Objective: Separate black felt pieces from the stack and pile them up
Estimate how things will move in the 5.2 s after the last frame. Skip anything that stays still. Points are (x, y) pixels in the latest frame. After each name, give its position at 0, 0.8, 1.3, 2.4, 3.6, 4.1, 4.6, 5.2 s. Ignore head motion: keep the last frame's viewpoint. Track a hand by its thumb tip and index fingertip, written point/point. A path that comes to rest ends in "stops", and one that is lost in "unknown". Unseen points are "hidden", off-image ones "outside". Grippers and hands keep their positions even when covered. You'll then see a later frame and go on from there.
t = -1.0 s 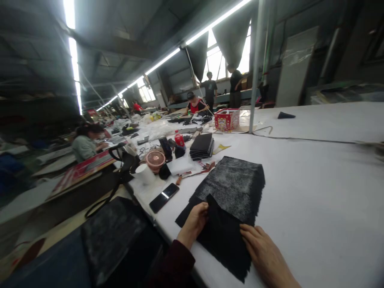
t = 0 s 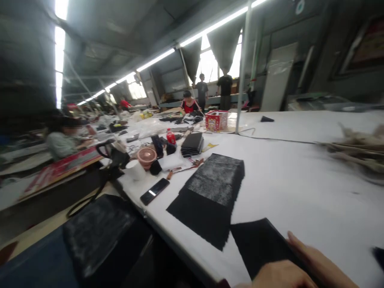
black felt piece: (270, 254) outside (282, 282) (276, 268) (279, 274) (283, 278) (285, 282) outside
left hand: outside (270, 242)/(272, 241) (271, 235)/(276, 237) (265, 232)/(278, 227) (266, 229)/(278, 226) (267, 231)/(277, 226) (267, 233)/(282, 230) (269, 236)/(288, 236)

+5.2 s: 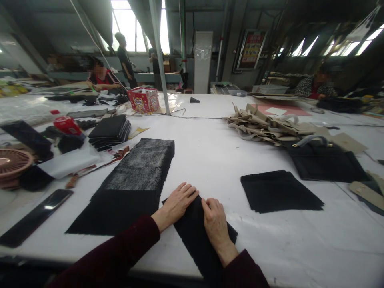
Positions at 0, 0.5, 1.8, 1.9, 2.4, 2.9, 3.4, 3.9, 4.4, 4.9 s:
black felt piece: (199, 234) (200, 237) (202, 234) (203, 235) (205, 234) (209, 235) (211, 232) (213, 233) (214, 232) (217, 232)
left hand: (189, 200)/(201, 193) (191, 204)/(204, 197) (201, 215)/(216, 209) (202, 215)/(216, 211) (204, 218)/(222, 216) (210, 224)/(226, 221) (211, 227)/(230, 225) (216, 231)/(234, 229) (217, 232)/(235, 229) (224, 237)/(238, 233)
right hand: (206, 207)/(201, 200) (210, 212)/(206, 205) (226, 228)/(218, 218) (227, 229)/(219, 218) (229, 231)/(222, 222) (232, 235)/(227, 225) (237, 240)/(231, 230) (240, 242)/(233, 233) (244, 245)/(238, 226) (246, 249)/(237, 238)

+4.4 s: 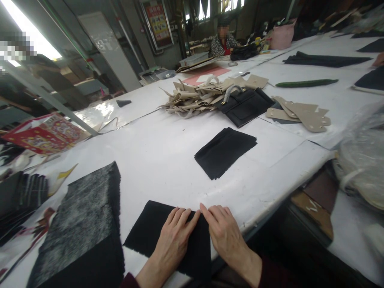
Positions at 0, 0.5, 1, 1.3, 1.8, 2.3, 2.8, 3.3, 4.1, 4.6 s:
black felt piece: (174, 237) (175, 236) (174, 237) (172, 241) (180, 235) (228, 151) (219, 154) (208, 157) stops
black felt piece: (84, 269) (84, 269) (84, 269) (84, 269) (84, 269) (84, 269) (84, 269) outside outside outside
left hand: (187, 226)/(201, 211) (192, 227)/(203, 213) (180, 228)/(195, 213) (162, 217)/(171, 207) (169, 220)/(168, 226) (206, 148)/(206, 151) (181, 179)/(178, 176) (89, 264)/(96, 261) unknown
right hand: (211, 221)/(200, 208) (212, 223)/(204, 219) (213, 228)/(203, 214) (215, 226)/(202, 216) (202, 225)/(189, 210) (234, 132)/(228, 133) unknown

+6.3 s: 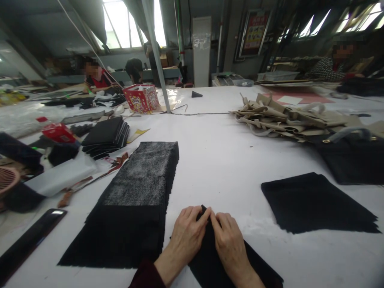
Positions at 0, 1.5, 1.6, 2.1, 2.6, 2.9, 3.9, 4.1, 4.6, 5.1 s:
black felt piece: (215, 259) (213, 262) (215, 263) (218, 268) (223, 272) (226, 272) (234, 278) (236, 281) (239, 282) (244, 283)
left hand: (202, 221)/(212, 209) (202, 221)/(210, 208) (202, 221)/(211, 210) (201, 218)/(210, 206) (201, 220)/(215, 210) (205, 223)/(218, 211) (214, 233)/(230, 224) (217, 236)/(232, 228) (221, 240)/(240, 234) (227, 245)/(248, 240)
right hand: (216, 225)/(209, 211) (215, 225)/(208, 213) (214, 223)/(207, 212) (217, 219)/(209, 210) (223, 225)/(216, 216) (227, 230)/(220, 219) (243, 245)/(233, 233) (246, 249)/(235, 235) (254, 256)/(242, 240) (263, 265)/(250, 248)

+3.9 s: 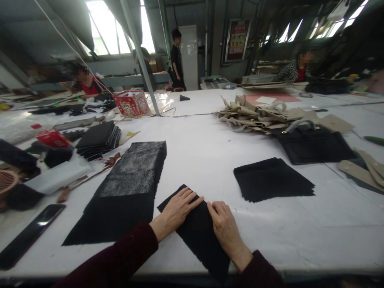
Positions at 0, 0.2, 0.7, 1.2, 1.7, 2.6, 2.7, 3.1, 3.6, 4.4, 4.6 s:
black felt piece: (199, 226) (200, 228) (203, 227) (207, 228) (211, 230) (217, 228) (217, 227) (220, 225) (222, 224) (208, 226) (211, 225)
left hand: (192, 206)/(204, 199) (193, 208)/(205, 201) (196, 210)/(211, 204) (200, 213)/(216, 207) (205, 217)/(220, 212) (210, 222)/(227, 217) (210, 222)/(228, 217) (211, 223)/(231, 218) (212, 224)/(231, 219) (183, 190)/(188, 183) (194, 202)/(196, 201)
right hand: (213, 212)/(206, 204) (215, 214)/(208, 206) (220, 218)/(212, 208) (226, 223)/(218, 213) (229, 225)/(222, 215) (234, 232)/(229, 221) (234, 232)/(230, 221) (237, 233)/(232, 222) (239, 238)/(233, 219) (246, 235)/(233, 223) (228, 223)/(224, 207)

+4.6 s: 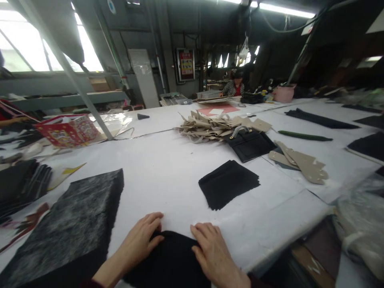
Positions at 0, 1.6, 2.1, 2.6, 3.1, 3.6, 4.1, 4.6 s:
black felt piece: (171, 262) (229, 182) stops
black felt piece: hidden outside outside hidden (132, 283) (168, 273) (167, 269) (162, 269)
left hand: (160, 235)/(162, 233) (73, 276)/(78, 278) outside unknown
right hand: (197, 245)/(190, 229) (164, 226)/(161, 223) (95, 265)/(83, 271) (95, 265)/(84, 269) (168, 220)/(163, 236) (169, 232)/(174, 241) (166, 230)/(161, 226) (166, 234)/(157, 228)

